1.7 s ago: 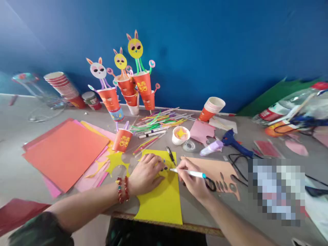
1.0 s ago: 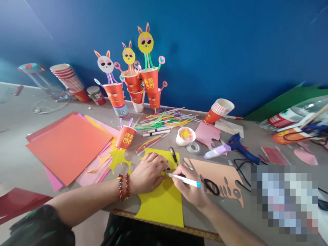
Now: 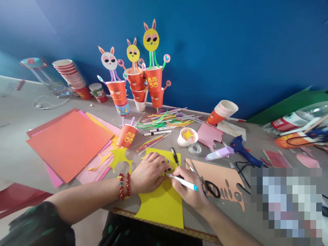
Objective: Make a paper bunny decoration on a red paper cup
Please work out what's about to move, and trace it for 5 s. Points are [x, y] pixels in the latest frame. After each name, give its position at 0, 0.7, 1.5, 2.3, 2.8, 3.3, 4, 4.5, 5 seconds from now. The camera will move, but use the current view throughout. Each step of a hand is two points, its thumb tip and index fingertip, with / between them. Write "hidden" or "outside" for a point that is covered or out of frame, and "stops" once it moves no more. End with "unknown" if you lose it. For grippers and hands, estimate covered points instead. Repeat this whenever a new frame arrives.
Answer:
white marker with blue end: [183, 182] [183, 182] [220, 179] [242, 201] [219, 198] [211, 224] [222, 208] [254, 191] [243, 175]
blue marker cap: hidden hidden hidden hidden [176, 176] [176, 205] [192, 190] [239, 170] [245, 157]
left hand: [165, 176]/[170, 168] [165, 177]/[170, 168] [165, 176]/[168, 168] [154, 157]/[153, 158] [171, 175]/[172, 173] [177, 207]/[174, 207] [173, 185]/[170, 165] [166, 177]/[168, 165] [163, 173]/[170, 169]
right hand: [174, 177]/[176, 182] [174, 177]/[177, 182] [204, 169]/[204, 171] [221, 187]/[219, 189] [201, 186]/[195, 188] [190, 208]/[188, 218] [204, 191]/[197, 195] [241, 184]/[235, 176] [236, 179]/[238, 162]

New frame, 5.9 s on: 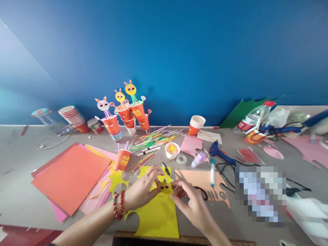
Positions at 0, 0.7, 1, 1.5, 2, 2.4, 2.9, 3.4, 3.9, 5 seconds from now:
yellow paper bunny head: [165, 187] [175, 182] [175, 184] [174, 185] [174, 185] [176, 184] [172, 188] [173, 185] [168, 197] [168, 193]
red paper cup with purple straws: [122, 161] [124, 159] [124, 155] [117, 145] [127, 167] [142, 189] [145, 183] [145, 174] stops
left hand: [160, 187]/[166, 177] [126, 156]/[120, 146] [123, 151]/[121, 142] [121, 149]/[115, 135] [130, 166]/[129, 152] [138, 186]/[140, 163] [145, 176]/[139, 160] [151, 191]/[153, 189] [167, 195]/[165, 193] [155, 192]/[157, 189]
right hand: [174, 193]/[173, 189] [179, 185]/[181, 188] [179, 186]/[181, 189] [179, 188]/[179, 190] [179, 188]/[180, 189] [181, 185]/[180, 180] [183, 193]/[177, 194] [180, 191]/[175, 190] [177, 201]/[170, 199] [172, 193]/[173, 189]

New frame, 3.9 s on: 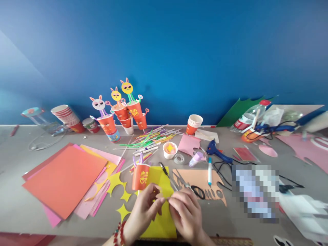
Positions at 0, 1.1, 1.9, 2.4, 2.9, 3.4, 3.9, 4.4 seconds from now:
white tape roll: [200, 155] [200, 155] [200, 155] [210, 145] [232, 141] [208, 175] [167, 176] [162, 174]
left hand: [164, 196]/[162, 194] [151, 193]/[154, 190] [153, 195]/[157, 198] [156, 198]/[159, 202] [157, 197]/[160, 201] [164, 194]/[168, 186] [167, 188]/[170, 191] [163, 186]/[168, 189]
right hand: [173, 201]/[167, 199] [168, 193]/[169, 189] [203, 163]/[198, 159] [220, 142]/[216, 144] [245, 139]/[244, 145] [224, 163]/[222, 174] [187, 177]/[183, 170] [172, 181]/[173, 183]

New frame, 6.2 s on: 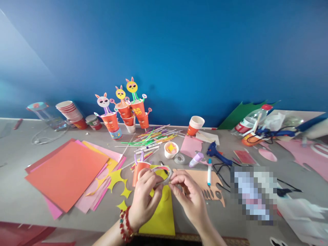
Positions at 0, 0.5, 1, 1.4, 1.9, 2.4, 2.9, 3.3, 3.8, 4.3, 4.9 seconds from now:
white tape roll: [161, 176] [161, 175] [125, 168] [116, 176] stops
small strip of white tape: hidden hidden [182, 181] [160, 197] [163, 191] [162, 191] [163, 191] [162, 192] [161, 193] stops
left hand: [159, 183]/[164, 188] [157, 184]/[161, 190] [125, 173]/[128, 172] [123, 183]/[124, 173] [157, 205]/[161, 201] [161, 208]/[161, 198] [161, 210]/[161, 193] [162, 210]/[163, 191] [162, 211]/[162, 195] [161, 211]/[162, 198] [157, 207]/[161, 197]
right hand: [172, 183]/[172, 187] [171, 187]/[171, 191] [187, 185]/[185, 188] [169, 196]/[165, 198] [172, 192]/[169, 192] [170, 193]/[167, 192] [171, 196]/[167, 190] [172, 205]/[162, 195] [169, 199]/[166, 191] [168, 198]/[165, 193] [178, 195]/[172, 188]

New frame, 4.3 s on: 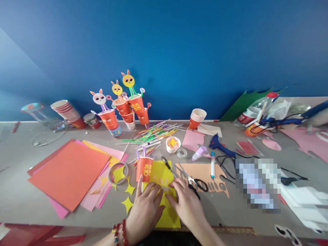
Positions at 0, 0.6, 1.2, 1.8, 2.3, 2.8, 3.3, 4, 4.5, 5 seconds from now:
yellow paper bunny head: [165, 187] [166, 189] [169, 184] [171, 185] [169, 180] [167, 180] [167, 182] [169, 184] [169, 189] [163, 183]
left hand: [166, 205]/[166, 193] [162, 203]/[165, 192] [158, 196]/[165, 188] [165, 184]/[163, 190] [166, 184]/[166, 190] [163, 187]/[166, 193] [164, 188]/[166, 195] [162, 186]/[163, 193] [162, 181]/[161, 188] [148, 174]/[145, 168]
right hand: [172, 193]/[169, 188] [182, 189]/[176, 183] [173, 187]/[174, 178] [178, 184]/[178, 172] [175, 184]/[170, 182] [173, 183]/[169, 185] [173, 183]/[169, 184] [181, 182]/[178, 186] [181, 178]/[177, 177] [172, 182]/[173, 185]

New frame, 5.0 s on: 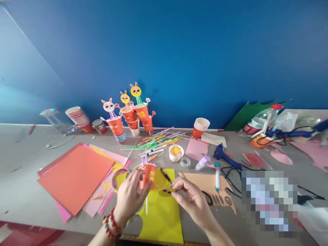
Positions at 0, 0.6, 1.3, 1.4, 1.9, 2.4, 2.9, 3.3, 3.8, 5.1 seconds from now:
yellow paper bunny head: [166, 191] [178, 183] [177, 168] [178, 167] [177, 166] stops
red paper cup with purple straws: [148, 176] [149, 187] [170, 209] stops
left hand: [151, 181]/[148, 175] [147, 188]/[145, 166] [168, 216]/[164, 176] [167, 217]/[165, 176] [167, 215]/[166, 176] [167, 215]/[167, 177] [167, 216]/[168, 178] [166, 217]/[168, 178] [167, 217]/[168, 178] [168, 215]/[166, 177]
right hand: [174, 191]/[176, 194] [184, 184]/[186, 187] [183, 166]/[188, 169] [183, 164]/[189, 167] [182, 164]/[186, 165] [179, 163]/[185, 165] [179, 163]/[184, 166] [178, 162]/[182, 166] [179, 161]/[182, 166] [178, 159]/[182, 164]

